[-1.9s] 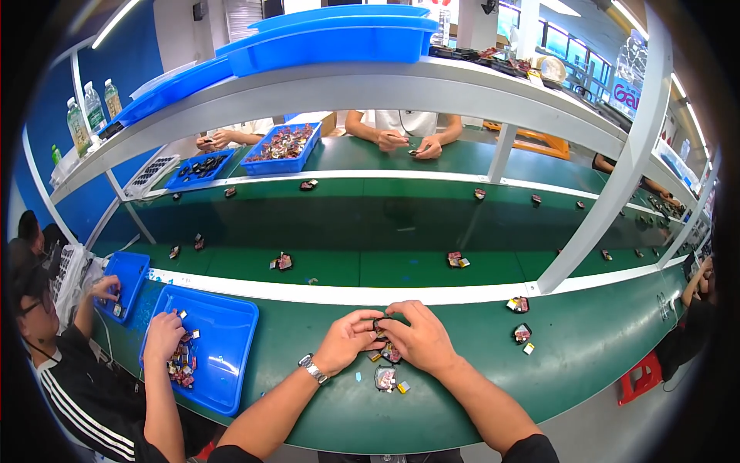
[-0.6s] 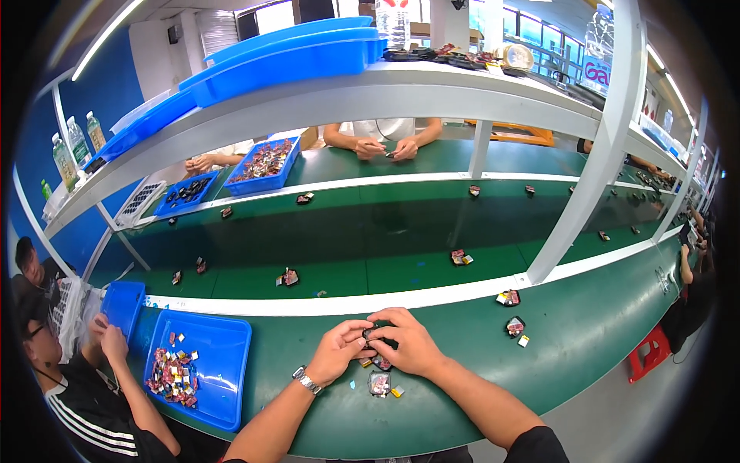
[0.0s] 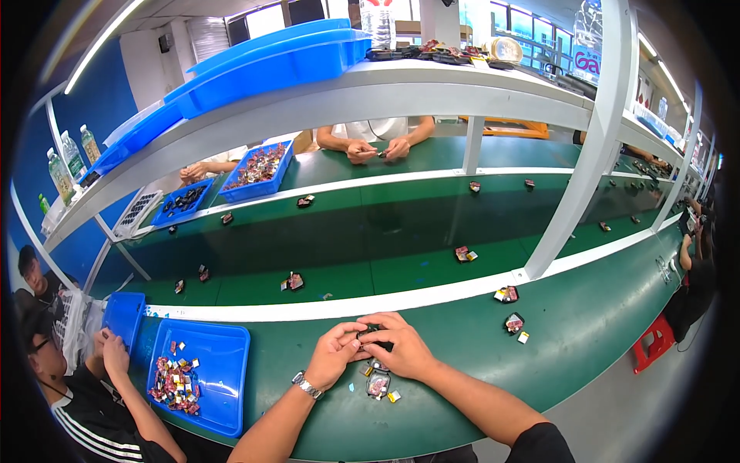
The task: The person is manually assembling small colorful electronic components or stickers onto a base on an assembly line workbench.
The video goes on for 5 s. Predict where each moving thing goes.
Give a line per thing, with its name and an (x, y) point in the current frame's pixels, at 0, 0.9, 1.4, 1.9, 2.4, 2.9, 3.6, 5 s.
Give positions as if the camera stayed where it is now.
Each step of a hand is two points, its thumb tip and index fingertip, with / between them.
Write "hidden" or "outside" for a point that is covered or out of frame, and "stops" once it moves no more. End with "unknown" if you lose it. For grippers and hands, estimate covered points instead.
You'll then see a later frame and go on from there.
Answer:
small black casing with red circuit board: (368, 336) (363, 334) (364, 335) (365, 335) (365, 333) (366, 329) (432, 260) (432, 260)
small black casing with red circuit board: (295, 281) (295, 281) (295, 281) (295, 281) (295, 281) (295, 281) (295, 281) (340, 341)
left hand: (359, 341)/(364, 329) (355, 337)/(359, 324) (356, 338)/(363, 324) (358, 337)/(363, 324) (358, 337)/(363, 325) (357, 336)/(361, 323) (340, 323)/(341, 313) (358, 336)/(366, 322)
right hand: (368, 347)/(362, 339) (367, 347)/(359, 336) (371, 342)/(365, 335) (372, 343)/(366, 335) (373, 343)/(368, 334) (370, 340)/(366, 329) (361, 285)/(375, 255) (377, 345)/(369, 334)

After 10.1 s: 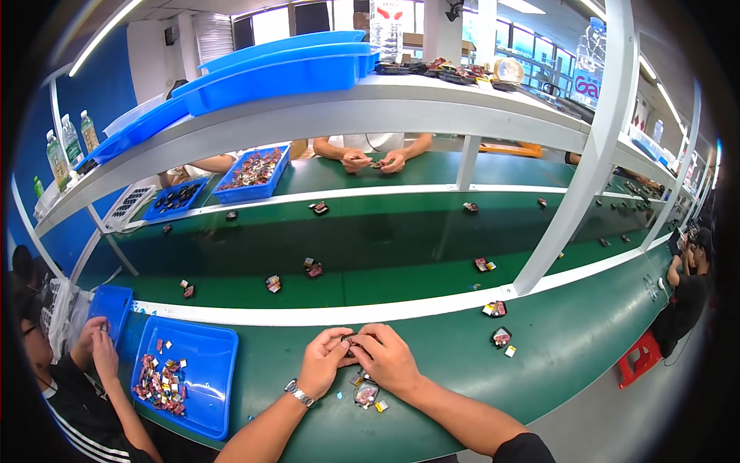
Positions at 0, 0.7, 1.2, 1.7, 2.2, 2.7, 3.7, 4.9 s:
small black casing with red circuit board: (350, 341) (353, 342) (358, 328) (399, 296) (429, 271) stops
small black casing with red circuit board: (313, 269) (313, 269) (313, 269) (313, 269) (338, 273) (348, 351) (361, 349) (369, 351)
left hand: (346, 343)/(351, 332) (349, 344)/(355, 331) (341, 343)/(344, 328) outside outside (339, 322)/(350, 324) (355, 348)/(361, 336) (355, 350)/(361, 345)
right hand: (357, 348)/(356, 339) (360, 346)/(359, 338) (359, 339)/(360, 325) (383, 275)/(388, 256) (345, 270)/(360, 261) (371, 358)/(366, 331) (375, 356)/(368, 347) (369, 356)/(367, 348)

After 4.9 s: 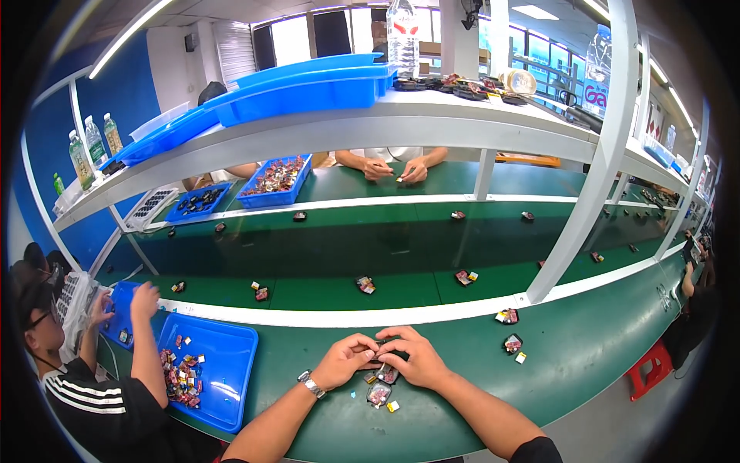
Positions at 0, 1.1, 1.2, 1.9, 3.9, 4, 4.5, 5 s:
small black casing with red circuit board: (383, 351) (383, 347) (383, 347) (385, 344) (381, 337) (377, 333) (379, 278) (439, 279)
small black casing with red circuit board: (365, 285) (365, 285) (365, 285) (365, 285) (365, 285) (365, 285) (391, 292) (409, 297)
left hand: (370, 352)/(376, 348) (367, 349)/(375, 339) (367, 350)/(375, 339) (364, 349)/(368, 339) (369, 347)/(374, 337) (366, 344)/(371, 334) (354, 339)/(356, 323) (357, 336)/(363, 327)
right hand: (383, 358)/(381, 351) (380, 357)/(375, 349) (380, 357)/(375, 349) (379, 359)/(373, 349) (381, 350)/(379, 340) (375, 356)/(374, 339) (392, 287)/(402, 269) (419, 306)/(430, 283)

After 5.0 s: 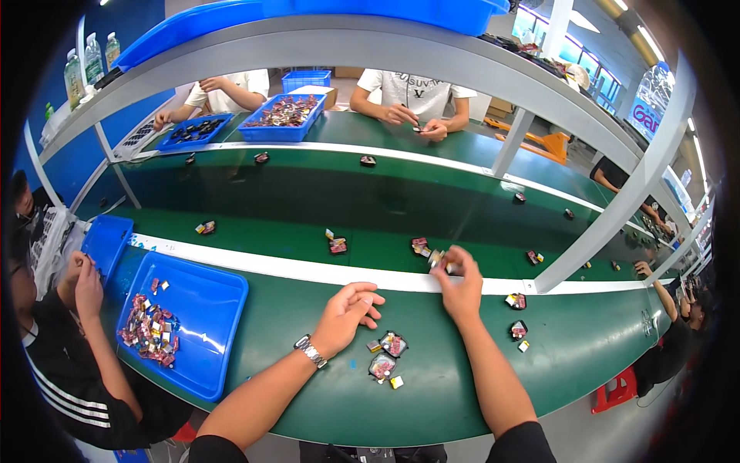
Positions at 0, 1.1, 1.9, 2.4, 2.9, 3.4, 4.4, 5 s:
small black casing with red circuit board: (441, 263) (395, 313) (397, 311) (397, 314) (402, 315) stops
left hand: (367, 297)/(373, 287) (376, 318)/(387, 296) (379, 318)/(389, 295) (379, 316)/(387, 300) (376, 313)/(378, 305) (375, 310)/(381, 298) (368, 306)/(375, 298) (368, 306)/(375, 298)
right hand: (434, 273)/(450, 250) (397, 318)/(397, 309) (393, 315)/(392, 307) (390, 322)/(390, 315) (389, 317)/(386, 313) (388, 320)/(388, 314) (381, 319)/(379, 309) (383, 320)/(381, 309)

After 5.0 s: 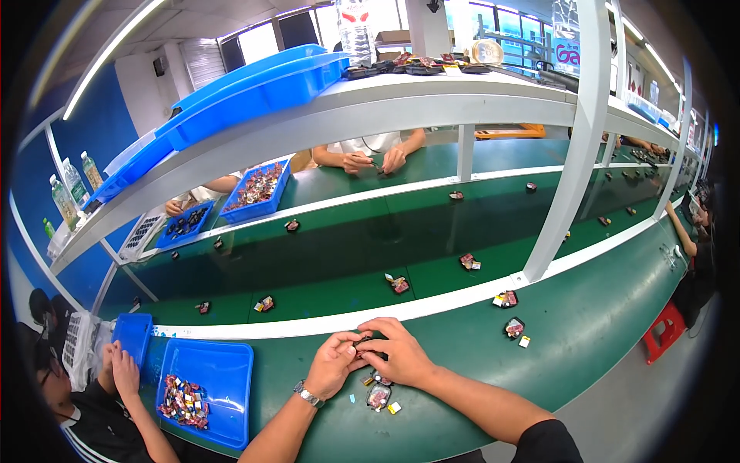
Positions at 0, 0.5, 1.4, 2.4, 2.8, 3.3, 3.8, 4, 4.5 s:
small black casing with red circuit board: (363, 345) (364, 345) (350, 343) (340, 345) (341, 346) (347, 342) (376, 285) (385, 290) (385, 290)
small black casing with red circuit board: (399, 285) (399, 285) (399, 285) (399, 285) (399, 285) (399, 285) (399, 285) (453, 277) (381, 387)
left hand: (353, 347)/(358, 338) (350, 348)/(354, 338) (353, 345)/(358, 334) (357, 343)/(360, 333) (357, 344)/(360, 334) (354, 344)/(358, 333) (341, 335)/(343, 324) (341, 337)/(345, 328) (347, 347)/(354, 342)
right hand: (366, 355)/(361, 346) (365, 356)/(360, 347) (368, 351)/(364, 344) (371, 347)/(365, 341) (373, 348)/(364, 341) (361, 356)/(359, 340) (386, 293)/(394, 272) (446, 281)/(465, 267) (407, 336)/(411, 312)

